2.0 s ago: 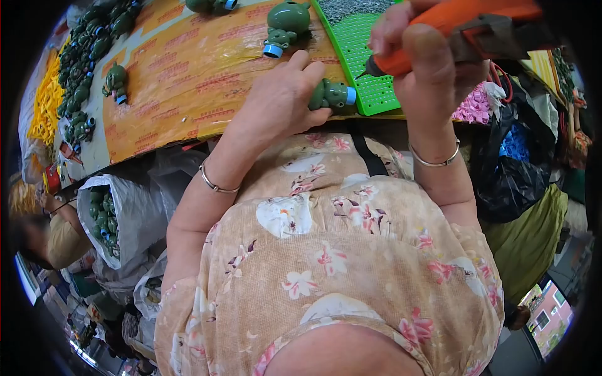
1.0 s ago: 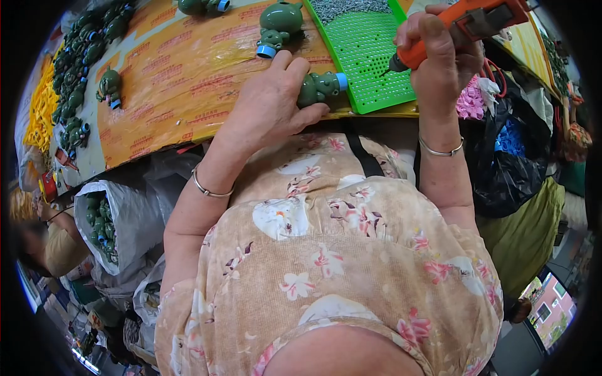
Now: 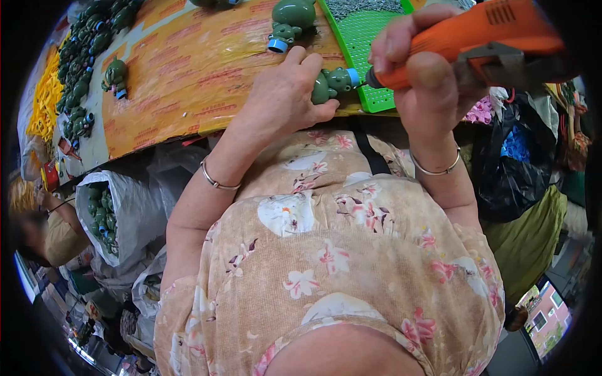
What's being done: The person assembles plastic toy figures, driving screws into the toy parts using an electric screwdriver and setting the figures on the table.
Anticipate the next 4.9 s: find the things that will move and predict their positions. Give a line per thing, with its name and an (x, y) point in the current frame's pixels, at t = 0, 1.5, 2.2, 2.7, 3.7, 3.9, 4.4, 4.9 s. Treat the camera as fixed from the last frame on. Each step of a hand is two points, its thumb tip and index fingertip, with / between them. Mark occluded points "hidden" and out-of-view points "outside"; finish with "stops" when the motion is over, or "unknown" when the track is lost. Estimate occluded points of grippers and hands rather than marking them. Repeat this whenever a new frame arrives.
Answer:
orange electric screwdriver: (470, 47) (487, 64) (462, 50) (470, 56) (483, 39) (480, 38) (487, 41) (453, 22)
green toy figure with blue cap: (328, 84) (283, 56) (194, 188) hidden hidden hidden hidden hidden
green toy figure with blue cap: (291, 20) (271, 21) hidden hidden hidden hidden hidden hidden
green toy figure with blue cap: (213, 2) (213, 2) (213, 2) outside (320, 89) (322, 89) (324, 88) (329, 88)
left hand: (332, 103)/(315, 72) (297, 80)/(275, 41) (192, 190)/(178, 185) (205, 9)/outside (317, 107)/(317, 69) (316, 107)/(315, 72) (317, 105)/(314, 71) (319, 104)/(320, 70)
right hand: (407, 42)/(425, 9) (453, 72)/(449, 30) (419, 55)/(429, 20) (416, 64)/(436, 29) (442, 28)/(452, 23) (439, 28)/(446, 21) (454, 31)/(453, 21) (440, 36)/(425, 5)

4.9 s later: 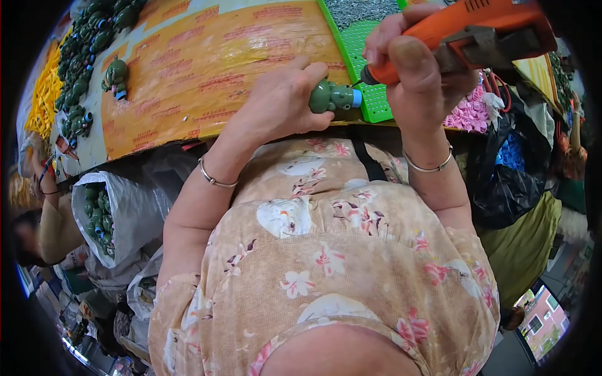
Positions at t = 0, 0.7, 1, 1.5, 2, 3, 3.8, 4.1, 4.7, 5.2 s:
orange electric screwdriver: (456, 39) (490, 58) (487, 57) (491, 61) (467, 71) (491, 66) (483, 62) (499, 75) (449, 48) (488, 66)
green toy figure with blue cap: (330, 97) (331, 98) (330, 98) (328, 97) (332, 94) (314, 89) (325, 97) (330, 97) stops
left hand: (319, 113)/(322, 80) (324, 114)/(322, 82) (324, 114)/(320, 83) (324, 112)/(319, 79) (330, 110)/(317, 81) (327, 95)/(288, 67) (325, 115)/(336, 73) (330, 115)/(339, 77) (333, 115)/(328, 85) (332, 119)/(338, 72)
right hand: (443, 54)/(429, 21) (446, 45)/(454, 21) (460, 46)/(460, 37) (466, 49)/(466, 38) (410, 93)/(415, 35) (468, 48)/(471, 44) (454, 49)/(463, 43) (482, 59)/(482, 43) (388, 64)/(394, 31) (439, 51)/(453, 28)

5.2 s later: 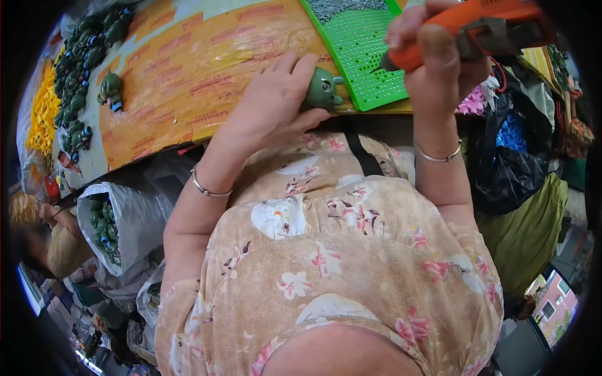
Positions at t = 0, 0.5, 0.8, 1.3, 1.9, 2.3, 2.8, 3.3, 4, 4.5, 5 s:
orange electric screwdriver: (466, 33) (467, 36) (465, 35) (451, 39) (426, 28) (423, 30) (435, 37) (439, 43) (462, 92) (438, 82) (440, 76)
green toy figure with blue cap: (314, 88) (313, 84) (313, 85) (314, 85) (315, 86) (313, 84) (297, 84) (312, 86) (291, 88) stops
left hand: (319, 110)/(320, 63) (322, 106)/(312, 72) (321, 105)/(312, 72) (324, 105)/(313, 71) (325, 106)/(312, 75) (322, 108)/(308, 78) (311, 106)/(296, 67) (330, 107)/(333, 95) (312, 96)/(317, 122) (315, 97)/(315, 126) (320, 97)/(324, 128)
right hand: (408, 24)/(424, 1) (434, 23)/(440, 16) (429, 23)/(438, 15) (494, 46)/(415, 4) (378, 46)/(379, 7) (340, 51)/(367, 21) (351, 53)/(385, 17) (443, 74)/outside (554, 232)/outside (507, 215)/(409, 9) (471, 157)/(400, 21)

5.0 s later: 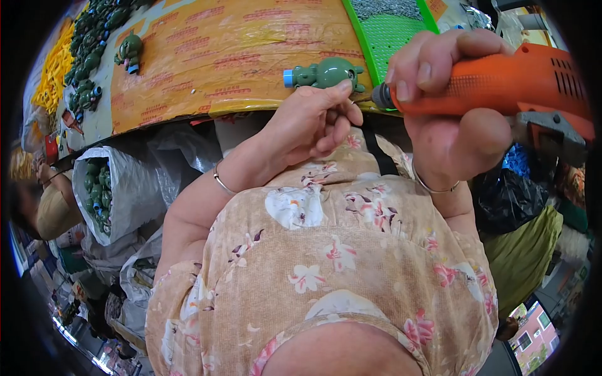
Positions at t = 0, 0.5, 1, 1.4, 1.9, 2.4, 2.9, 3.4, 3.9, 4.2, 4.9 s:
orange electric screwdriver: (489, 86) (471, 47) (465, 44) (477, 51) (467, 57) (479, 66) (473, 58) outside outside outside outside
green toy figure with blue cap: (326, 75) (338, 82) (346, 83) (338, 80) (163, 166) (201, 165) hidden hidden hidden hidden hidden
left hand: (353, 88)/(352, 119) (344, 102)/(347, 63) (344, 98)/(347, 64) (337, 100)/(346, 59) (177, 173)/(164, 151) (194, 154)/(191, 158) (179, 149)/(178, 136) (85, 78)/(79, 89) (105, 45)/(104, 41) (92, 10)/(75, 22) (118, 11)/(117, 1)
right hand: (506, 158)/(462, 34) (433, 58)/(428, 19) (407, 55)/(411, 22) (445, 66)/(437, 18) (456, 63)/(444, 26) (459, 72)/(461, 37) (436, 52)/(446, 30) outside outside outside outside

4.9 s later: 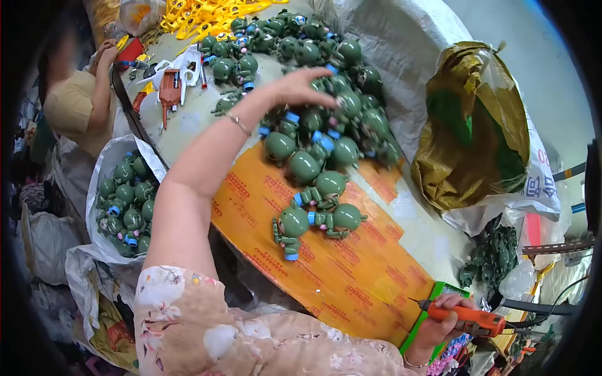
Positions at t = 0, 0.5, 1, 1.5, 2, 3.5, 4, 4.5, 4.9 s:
orange electric screwdriver: (464, 317) (470, 316) (466, 331) (465, 362) (466, 367) outside outside (459, 371) (457, 369)
bunch of green toy figures: (329, 118) (334, 132) (346, 154) (367, 229) (369, 201) (396, 267) (405, 317) stops
green toy figure with blue cap: hidden hidden hidden (361, 318) (365, 321) (365, 321) (393, 335) (397, 351) (398, 352)
green toy figure with white face: hidden hidden hidden (374, 295) (413, 310) stops
green toy figure with blue cap: hidden hidden hidden (329, 320) (336, 322) (381, 292) (383, 311) (387, 306) (387, 306)
left hand: (332, 105)/(333, 76) (322, 31)/(310, 25) (372, 101)/(373, 89) (392, 205)/(389, 177) (410, 140)/(400, 123) (373, 299)/(401, 260) (378, 324)/(409, 325) (384, 350)/(408, 338) (385, 352)/(410, 338)
right hand: (452, 313)/(463, 302) (459, 312)/(471, 301) (452, 331)/(469, 313) (450, 361)/(467, 345) (449, 367)/(467, 352) outside outside/(463, 373) (453, 364)/(457, 358) (450, 363)/(456, 357)

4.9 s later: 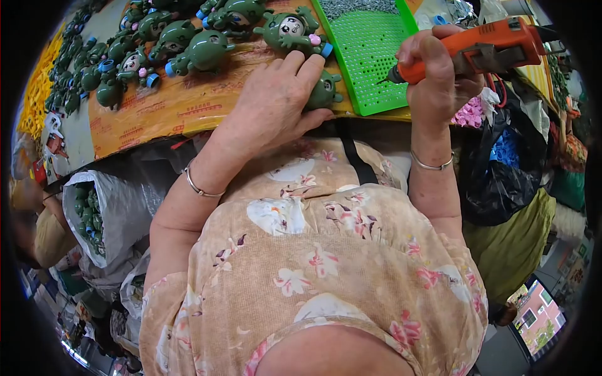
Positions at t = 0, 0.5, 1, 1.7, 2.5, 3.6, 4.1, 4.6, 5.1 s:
orange electric screwdriver: (468, 52) (468, 51) (470, 41) (438, 23) (463, 40) (478, 49) (463, 60) (453, 52) (479, 50)
green toy figure with blue cap: (317, 90) (319, 88) (319, 88) (321, 90) (322, 89) (321, 88) (321, 88) (322, 88) (283, 83)
left hand: (319, 110)/(322, 60) (318, 109)/(319, 68) (318, 106)/(320, 68) (321, 109)/(319, 73) (322, 102)/(323, 67) (323, 102)/(322, 68) (324, 105)/(317, 71) (323, 108)/(317, 72) (313, 71)/(265, 53)
right hand: (433, 44)/(436, 30) (428, 44)/(431, 30) (444, 60)/(446, 9) (344, 26)/(375, 1) (415, 29)/(426, 15) (434, 31)/(444, 11) (366, 66)/(415, 26) (382, 37)/(386, 19) (451, 36)/(454, 23)

